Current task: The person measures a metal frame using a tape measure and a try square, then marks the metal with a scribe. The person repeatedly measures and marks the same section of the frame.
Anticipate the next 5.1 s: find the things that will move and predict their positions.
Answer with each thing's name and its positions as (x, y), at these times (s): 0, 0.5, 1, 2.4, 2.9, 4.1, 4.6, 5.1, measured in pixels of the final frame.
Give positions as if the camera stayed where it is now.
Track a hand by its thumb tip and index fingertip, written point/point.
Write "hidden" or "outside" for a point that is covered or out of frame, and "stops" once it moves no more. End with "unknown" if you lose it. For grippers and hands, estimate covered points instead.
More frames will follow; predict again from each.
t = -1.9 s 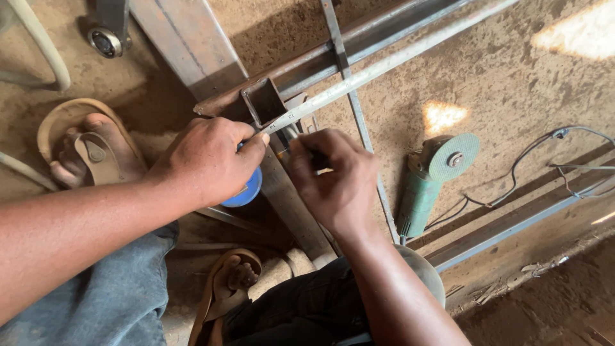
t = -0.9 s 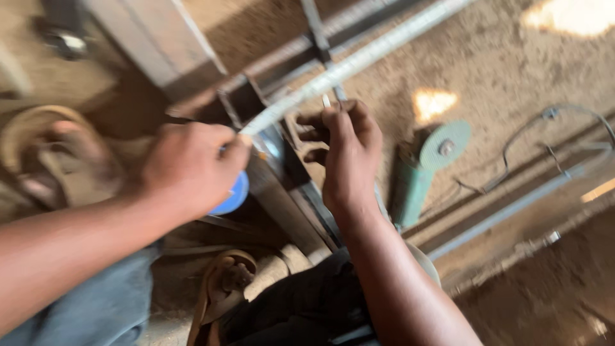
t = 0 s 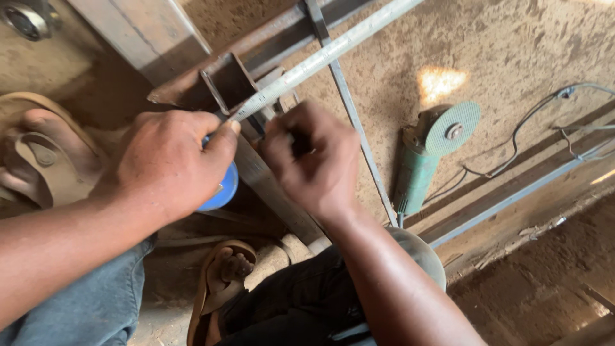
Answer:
blue tape measure: (221, 189) (222, 193) (225, 192) (217, 198) (162, 168) hidden (197, 145) (210, 180)
white chalk scribe: (299, 97) (257, 123) (260, 124) (309, 104) hidden hidden hidden hidden
left hand: (231, 125)/(217, 151) (233, 126)/(220, 152) (236, 130)/(222, 152) (234, 135)/(221, 154) (174, 92)/(162, 85) outside (226, 98)/(218, 113) (236, 123)/(230, 141)
right hand: (278, 128)/(285, 130) (258, 135)/(271, 135) (261, 133)/(278, 142) (314, 111)/(321, 127) (257, 74)/(263, 67) unknown

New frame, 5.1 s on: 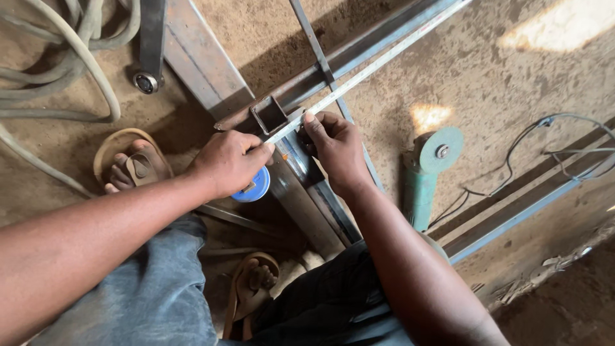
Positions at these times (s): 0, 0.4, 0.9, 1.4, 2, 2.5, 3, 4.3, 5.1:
blue tape measure: (253, 185) (257, 182) (260, 180) (260, 182) (261, 181) (262, 181) (260, 183) (238, 191) (246, 188)
left hand: (271, 145)/(266, 160) (275, 140)/(268, 153) (278, 139)/(267, 153) (277, 139)/(268, 154) (277, 140)/(269, 155) (277, 140)/(269, 154) (277, 140)/(266, 154) (259, 153)/(253, 172) (267, 147)/(258, 165)

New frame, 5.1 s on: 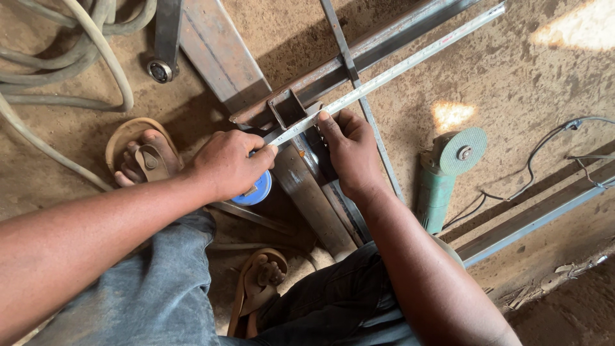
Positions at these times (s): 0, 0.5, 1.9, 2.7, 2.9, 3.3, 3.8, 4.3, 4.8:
blue tape measure: (254, 189) (264, 185) (264, 185) (264, 187) stops
left hand: (276, 148)/(266, 165) (284, 142)/(269, 157) stops

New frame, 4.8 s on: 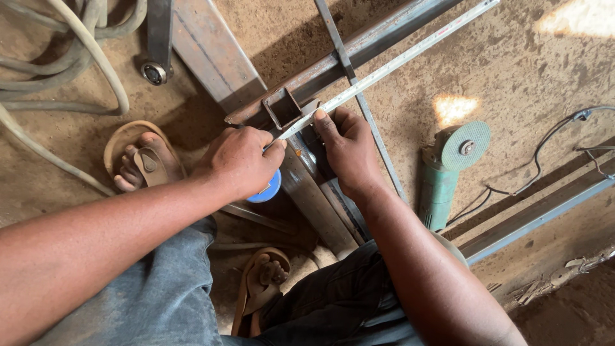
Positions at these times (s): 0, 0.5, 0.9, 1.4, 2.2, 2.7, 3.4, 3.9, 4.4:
right hand: (319, 111)/(313, 130) (336, 101)/(329, 118) (327, 106)/(315, 123) (325, 106)/(312, 122) (326, 105)/(311, 123) (324, 107)/(311, 122) (326, 107)/(311, 122) (326, 107)/(311, 120) (319, 127)/(313, 123)

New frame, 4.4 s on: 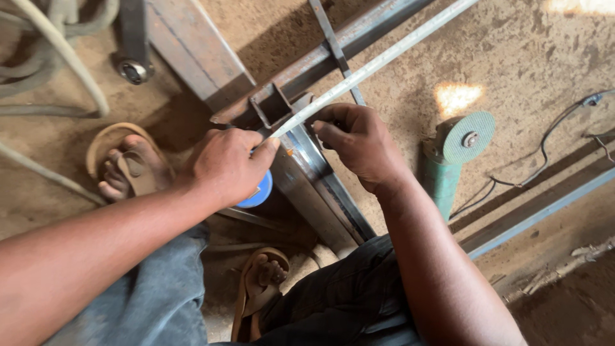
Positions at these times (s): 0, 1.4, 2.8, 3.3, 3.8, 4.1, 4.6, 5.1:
blue tape measure: (257, 191) (259, 189) (255, 192) (254, 192) (255, 193) (255, 192) (247, 195) (240, 197)
white chalk scribe: hidden hidden (293, 134) (291, 136) (347, 105) hidden hidden hidden
left hand: (278, 136)/(261, 154) (276, 137)/(260, 157) (273, 139)/(260, 158) (274, 139)/(260, 156) (272, 139)/(257, 158) (273, 140)/(256, 160) (268, 146)/(249, 166) (263, 152)/(248, 172)
right hand: (313, 125)/(307, 121) (296, 128)/(306, 134) (296, 142)/(306, 146) (295, 148)/(310, 151) (352, 115)/(355, 102) (333, 108)/(329, 107) (312, 110)/(308, 124) (313, 109)/(309, 125)

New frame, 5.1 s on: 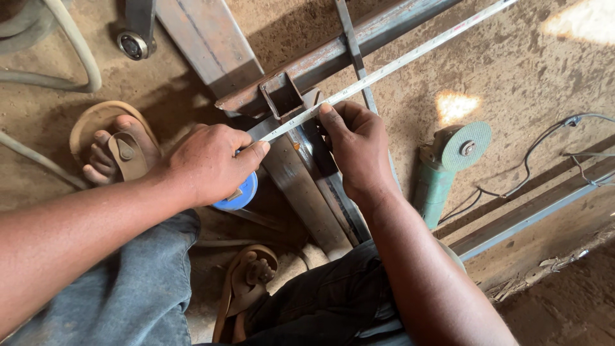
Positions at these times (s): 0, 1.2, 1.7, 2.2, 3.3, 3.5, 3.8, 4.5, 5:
blue tape measure: (238, 193) (252, 189) stops
white chalk scribe: hidden hidden hidden hidden hidden hidden hidden (361, 93) (299, 136)
left hand: (266, 146)/(247, 166) (277, 138)/(255, 156) stops
right hand: (322, 105)/(316, 121) (323, 108)/(315, 123) (323, 108)/(315, 124) (324, 107)/(316, 124) (322, 108)/(315, 125) (323, 107)/(316, 124) (331, 100)/(321, 115) (361, 108)/(357, 96) (307, 146)/(314, 145)

